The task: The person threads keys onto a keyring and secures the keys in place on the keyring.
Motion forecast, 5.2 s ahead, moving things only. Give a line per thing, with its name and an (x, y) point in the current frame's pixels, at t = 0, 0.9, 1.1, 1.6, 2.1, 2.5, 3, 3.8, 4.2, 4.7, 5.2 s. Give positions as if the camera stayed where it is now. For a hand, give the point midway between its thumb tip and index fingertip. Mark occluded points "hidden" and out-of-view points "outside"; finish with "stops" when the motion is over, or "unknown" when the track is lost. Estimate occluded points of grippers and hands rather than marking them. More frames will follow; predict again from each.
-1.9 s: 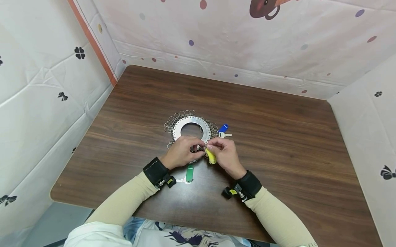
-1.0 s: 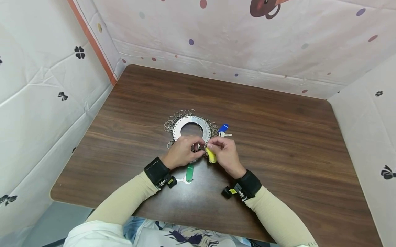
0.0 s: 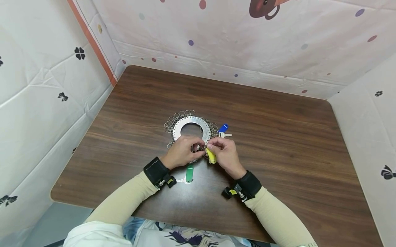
key with yellow tag: (211, 156) (211, 157) (211, 157) (212, 157) (219, 162) (216, 165) stops
key with green tag: (189, 176) (189, 176) (189, 176) (189, 176) (189, 176) (189, 176) (189, 176) (198, 175) (209, 164) (209, 161) (207, 159)
left hand: (206, 150) (206, 150) (206, 150) (207, 151) (197, 146) (195, 151) (194, 149) (193, 159) (193, 164) (193, 164) (195, 156)
right hand: (208, 147) (208, 147) (208, 147) (209, 148) (214, 155) (218, 157) (190, 177) (201, 174) (210, 159) (209, 158) (206, 156)

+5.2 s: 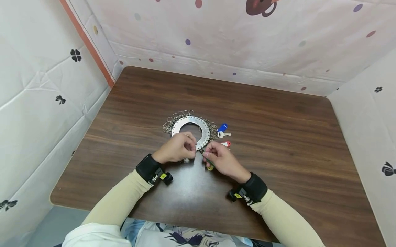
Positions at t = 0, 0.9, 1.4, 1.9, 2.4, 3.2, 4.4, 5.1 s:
left hand: (194, 156) (197, 149) (198, 151) (201, 151) (201, 153) (202, 153) (202, 153) (204, 149)
right hand: (206, 156) (201, 156) (200, 154) (201, 153) (202, 152) (201, 151) (204, 149) (203, 147)

